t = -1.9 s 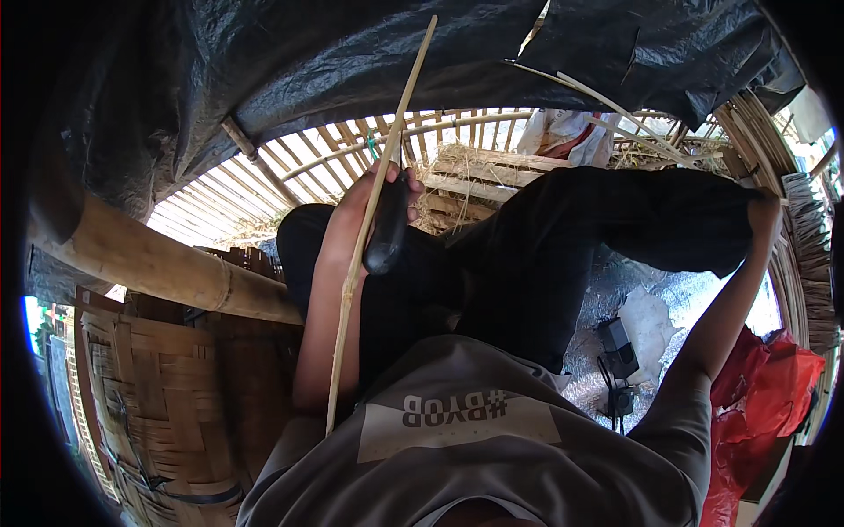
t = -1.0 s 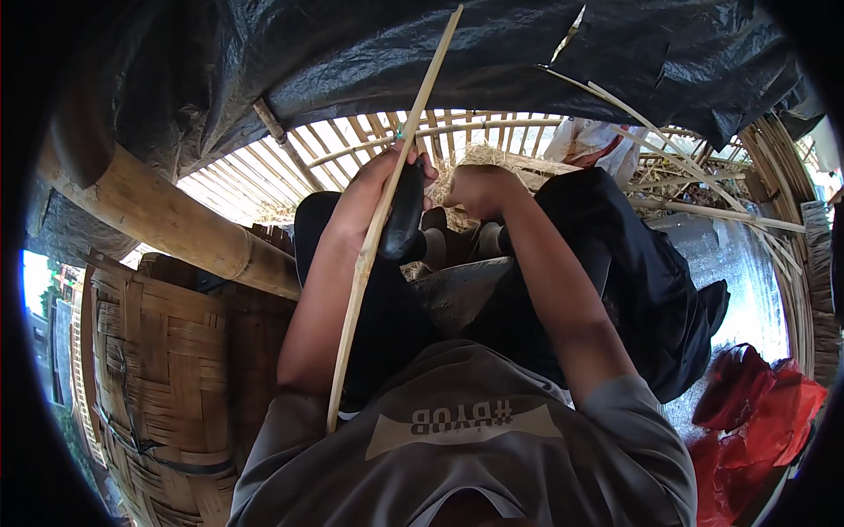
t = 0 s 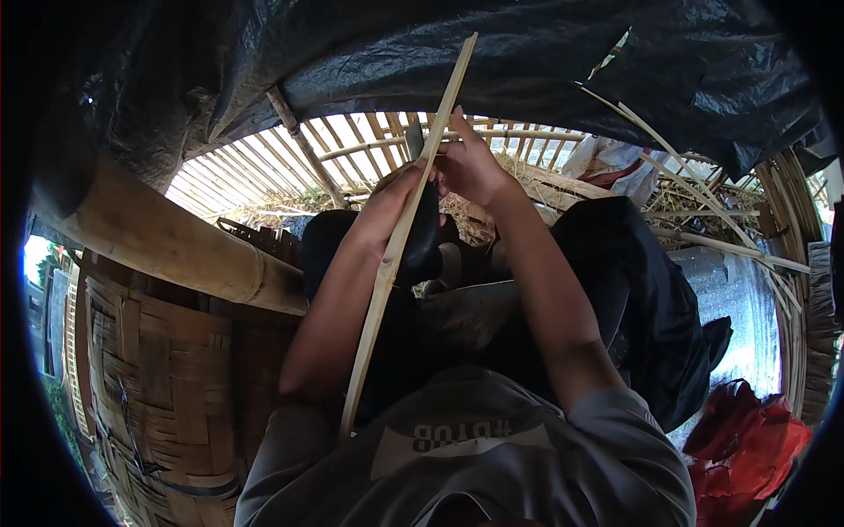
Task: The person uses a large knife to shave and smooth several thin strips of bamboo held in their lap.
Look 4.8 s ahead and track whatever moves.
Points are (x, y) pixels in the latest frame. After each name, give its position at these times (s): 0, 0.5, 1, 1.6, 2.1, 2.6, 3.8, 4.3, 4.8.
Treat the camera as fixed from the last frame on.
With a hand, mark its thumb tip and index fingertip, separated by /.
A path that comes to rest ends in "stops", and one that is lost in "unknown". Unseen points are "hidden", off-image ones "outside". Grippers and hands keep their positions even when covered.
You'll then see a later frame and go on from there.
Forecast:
long thin bamboo strip: (401, 235) (424, 214) (431, 158) (417, 164) (411, 190) (399, 196) (416, 172) (429, 173) (444, 189)
large black-handled knife: (422, 184) (473, 150) (524, 122) (585, 152) (645, 126) (522, 78) (413, 137) (412, 156) (423, 159)
left hand: (425, 167)/(435, 176) (455, 135)/(472, 146) (448, 110)/(456, 129) (422, 138)/(430, 155) (436, 146)/(433, 164) (414, 142)/(426, 157) (418, 154)/(435, 165) (427, 158)/(441, 175) (439, 176)/(452, 191)
right hand: (454, 116)/(420, 152) (455, 139)/(456, 152) (514, 106)/(511, 117) (593, 201)/(601, 184) (675, 172)/(671, 148) (565, 113)/(582, 113) (450, 156)/(469, 161) (447, 159)/(476, 170) (457, 163)/(485, 176)

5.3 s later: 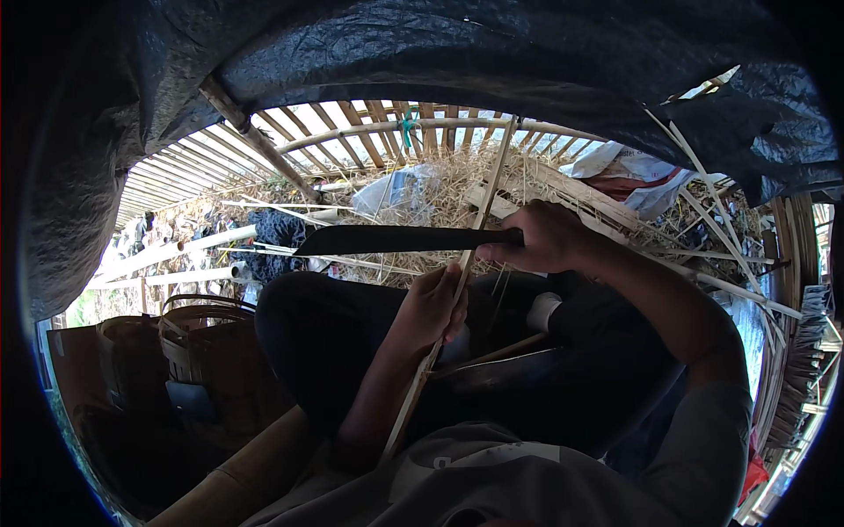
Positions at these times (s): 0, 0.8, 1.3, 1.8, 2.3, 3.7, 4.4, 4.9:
long thin bamboo strip: (460, 283) (463, 283) (461, 284) (477, 290) (487, 292) (452, 268) (470, 279) (463, 277)
large black-handled knife: (419, 238) (431, 222) (430, 233) (488, 171) (520, 146) (553, 114) (418, 248) (434, 232)
left hand: (454, 261)/(471, 283) (456, 260)/(473, 282) (455, 269)/(473, 290) (471, 275)/(480, 301) (483, 277)/(494, 303) (456, 263)/(470, 265) (465, 266)/(485, 286) (459, 259)/(480, 273)
right hand: (485, 250)/(520, 246) (490, 243)/(523, 248) (498, 243)/(528, 243) (530, 199)/(559, 210) (554, 177)/(575, 194) (574, 211)/(585, 212) (492, 271)/(526, 247) (504, 245)/(533, 219)

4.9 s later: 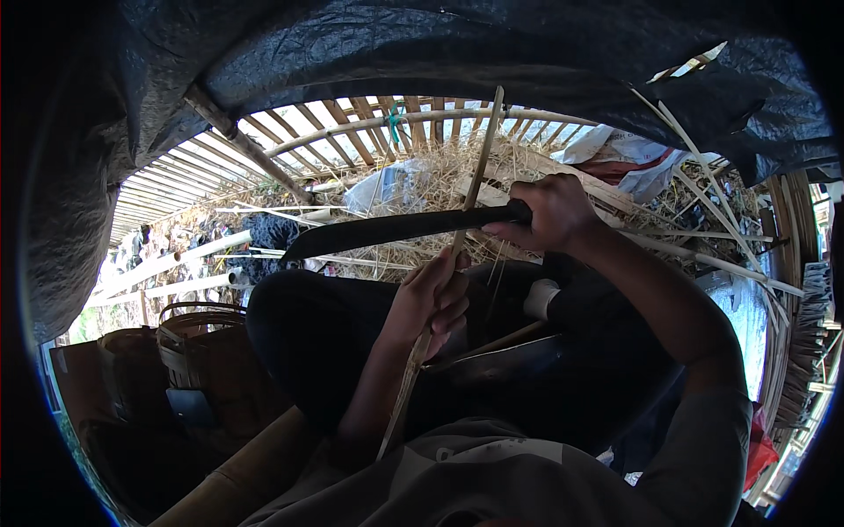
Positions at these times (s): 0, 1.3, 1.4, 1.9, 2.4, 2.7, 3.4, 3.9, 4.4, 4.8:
long thin bamboo strip: (450, 267) (461, 267) (454, 268) (461, 269) (458, 268) (464, 268) stops
large black-handled knife: (419, 224) (422, 213) (407, 228) (426, 209) (439, 174) (466, 156) (463, 178) (512, 121) (507, 129) (497, 134)
left hand: (445, 249)/(467, 263) (452, 253)/(474, 270) (446, 257)/(469, 273) (451, 254)/(476, 272) (449, 253)/(472, 273) (458, 252)/(480, 272) (454, 260)/(475, 280) (462, 260)/(479, 284) (460, 258)/(476, 282) (467, 263)/(479, 287)
right hand: (491, 233)/(520, 205) (481, 233)/(516, 208) (472, 244)/(512, 219) (489, 223)/(524, 196) (502, 196)/(534, 176) (522, 176)/(554, 166) (528, 186)/(551, 170) (563, 154)/(587, 155) (554, 161)/(578, 167) (547, 163)/(568, 163)

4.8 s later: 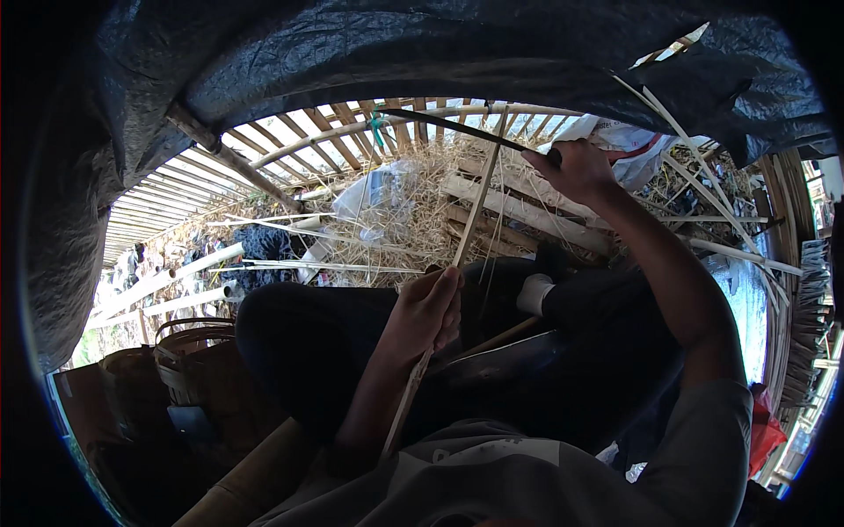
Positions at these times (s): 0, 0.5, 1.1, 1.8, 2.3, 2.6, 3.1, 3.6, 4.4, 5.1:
long thin bamboo strip: (454, 274) (438, 275) (397, 265) (418, 262) (422, 268) (415, 264) (415, 265) (426, 273) stops
large black-handled knife: (477, 133) (432, 182) (397, 114) (415, 117) (460, 89) (447, 111) (400, 204) (409, 190) (407, 172) (413, 189)
left hand: (450, 268)/(464, 292) (437, 263)/(451, 287) (388, 252)/(415, 266) (411, 252)/(431, 274) (414, 252)/(433, 272) (408, 247)/(427, 266) (417, 248)/(429, 267) (422, 259)/(437, 281) (414, 253)/(434, 272) (420, 257)/(440, 276)
right hand: (530, 159)/(552, 158) (490, 205)/(522, 190) (458, 129)/(484, 111) (469, 121)/(489, 101) (501, 107)/(523, 98) (489, 136)/(515, 136) (464, 196)/(486, 173) (473, 186)/(497, 169) (466, 176)/(497, 165) (481, 178)/(499, 160)

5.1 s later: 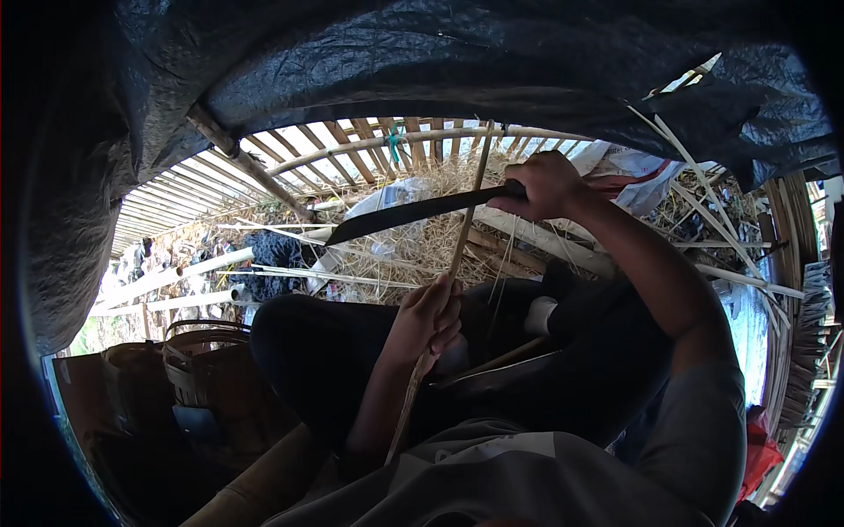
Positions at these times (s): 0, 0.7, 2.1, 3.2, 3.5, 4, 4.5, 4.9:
long thin bamboo strip: (447, 287) (413, 276) (429, 278) (451, 281) (450, 285) (460, 292) (422, 271) (431, 276)
large black-handled knife: (435, 207) (506, 142) (401, 231) (459, 151) (435, 185) (469, 157) (472, 210) (512, 138)
left hand: (443, 275)/(460, 294) (408, 255)/(427, 276) (439, 259)/(444, 285) (457, 273)/(461, 300) (458, 274)/(460, 303) (470, 287)/(465, 311) (426, 261)/(440, 279) (442, 263)/(444, 284)
right hand: (501, 200)/(519, 183) (529, 154)/(545, 202) (466, 226)/(498, 200) (507, 170)/(536, 170) (492, 193)/(522, 182) (509, 170)/(543, 168) (498, 214)/(539, 219) (548, 155)/(575, 199)

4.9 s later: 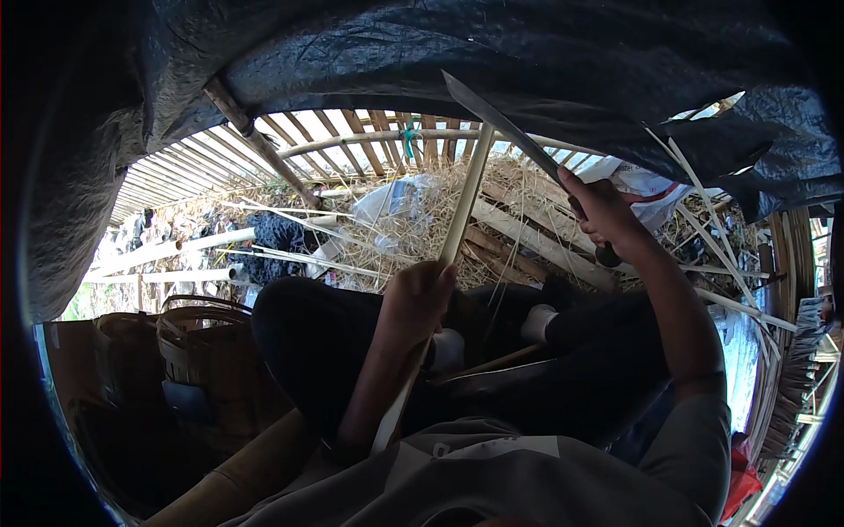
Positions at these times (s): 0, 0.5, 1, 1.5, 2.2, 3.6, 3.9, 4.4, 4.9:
long thin bamboo strip: (439, 277) (441, 277) (445, 283) (445, 278) (448, 282) (448, 276) (435, 274) (410, 249) (461, 254)
large black-handled knife: (530, 149) (404, 240) (505, 109) (412, 248) (420, 243) (552, 144) (544, 155) (511, 156) (520, 133)
left hand: (451, 265)/(450, 285) (441, 269)/(458, 271) (442, 278)/(462, 286) (444, 269)/(463, 272) (445, 268)/(464, 281) (442, 265)/(460, 279) (430, 258)/(454, 272) (389, 257)/(423, 257) (432, 262)/(482, 279)
right hand: (563, 170)/(585, 214) (470, 249)/(504, 229) (539, 133)/(555, 135) (489, 252)/(513, 229) (485, 251)/(515, 234) (578, 156)/(601, 153) (561, 149)/(569, 200) (493, 214)/(490, 252) (479, 179)/(497, 196)

